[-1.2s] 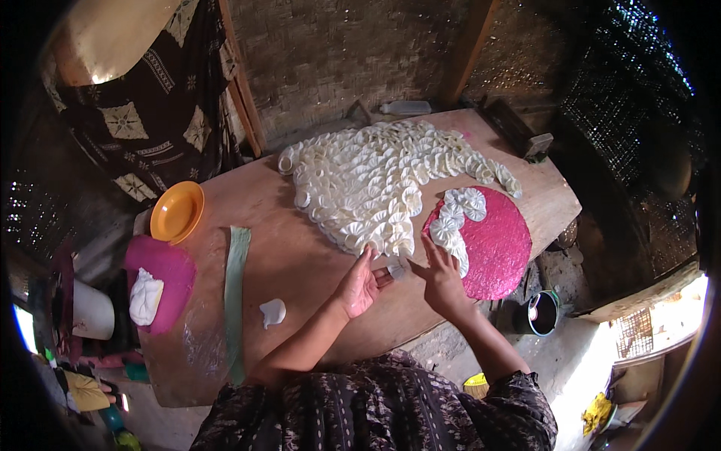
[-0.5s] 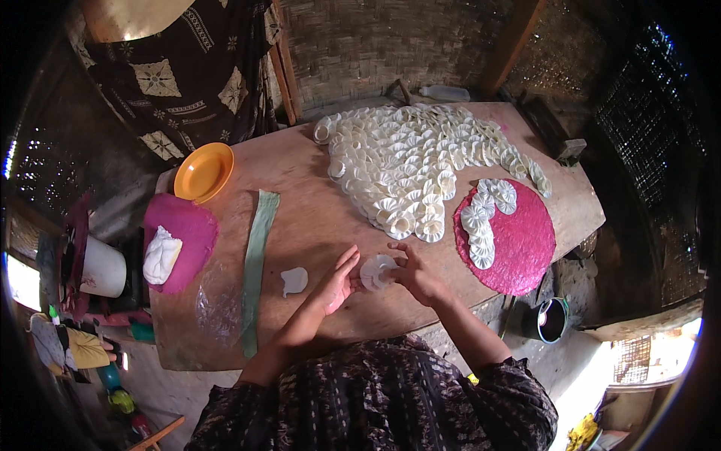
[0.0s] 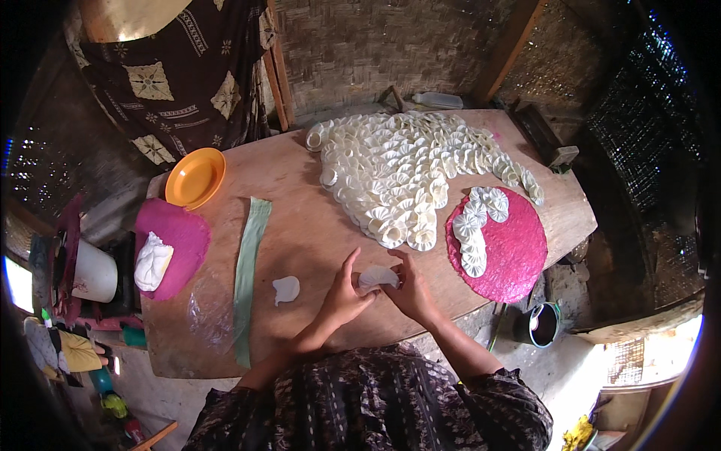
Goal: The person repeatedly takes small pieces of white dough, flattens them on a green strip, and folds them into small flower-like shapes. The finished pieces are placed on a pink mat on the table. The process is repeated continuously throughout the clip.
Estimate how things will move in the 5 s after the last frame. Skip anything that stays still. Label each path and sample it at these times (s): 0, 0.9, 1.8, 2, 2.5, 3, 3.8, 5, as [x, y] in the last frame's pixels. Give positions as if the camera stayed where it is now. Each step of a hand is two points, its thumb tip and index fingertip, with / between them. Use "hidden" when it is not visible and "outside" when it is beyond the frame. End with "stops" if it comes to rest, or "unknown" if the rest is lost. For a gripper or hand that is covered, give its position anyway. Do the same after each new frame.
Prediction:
white plastic dough scraper: [286, 289] [286, 289] [284, 290] [252, 297] [251, 311] [261, 307] hidden hidden
clear plastic sheet: [211, 319] [211, 319] [201, 294] [179, 297] [180, 304] [157, 320] [157, 320] [208, 295]
small white dough piece: [377, 277] [405, 247] hidden hidden hidden hidden hidden hidden
left hand: [375, 290]/[357, 248] [348, 273]/[337, 248] [208, 295]/[207, 292] [201, 288]/[205, 285] [250, 370]/[253, 351] [264, 373]/[264, 355] [243, 316]/[234, 292] [205, 281]/[235, 287]
right hand: [382, 285]/[392, 250] [410, 243]/[411, 210] [291, 289]/[298, 278] [265, 286]/[264, 284] [251, 309]/[263, 299] [259, 315]/[268, 290] [258, 264]/[282, 254] [227, 302]/[232, 294]

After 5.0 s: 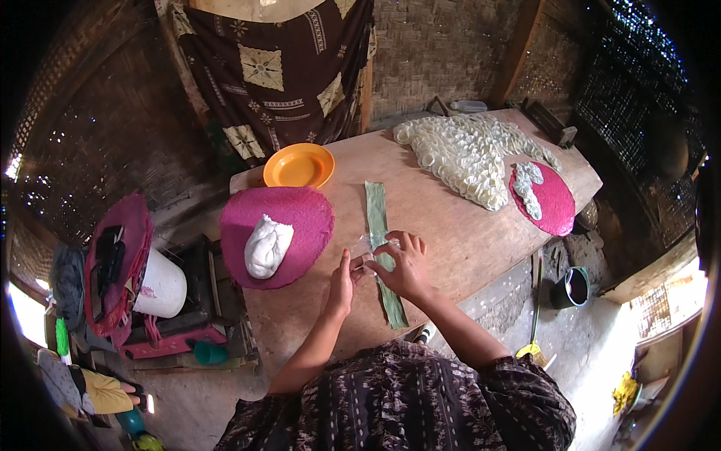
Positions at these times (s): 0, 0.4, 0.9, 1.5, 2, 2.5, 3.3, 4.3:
clear plastic sheet: [370, 250] [373, 252] [380, 250] stops
small white dough piece: hidden [364, 263] [374, 268] [387, 277] [418, 264] [474, 236] [537, 175] [543, 200]
left hand: [342, 251]/[368, 256] [339, 253]/[362, 259] [366, 264]/[369, 262] [389, 280]/[382, 262] [428, 277]/[420, 254] [455, 229]/[456, 226] [465, 225]/[460, 222] [465, 218]/[462, 216]
right hand: [377, 263]/[380, 253] [381, 257]/[375, 256] [385, 263]/[384, 263] [396, 279]/[395, 269] [436, 273]/[429, 267] [491, 251]/[477, 239] [533, 179]/[537, 164] [556, 206]/[548, 196]

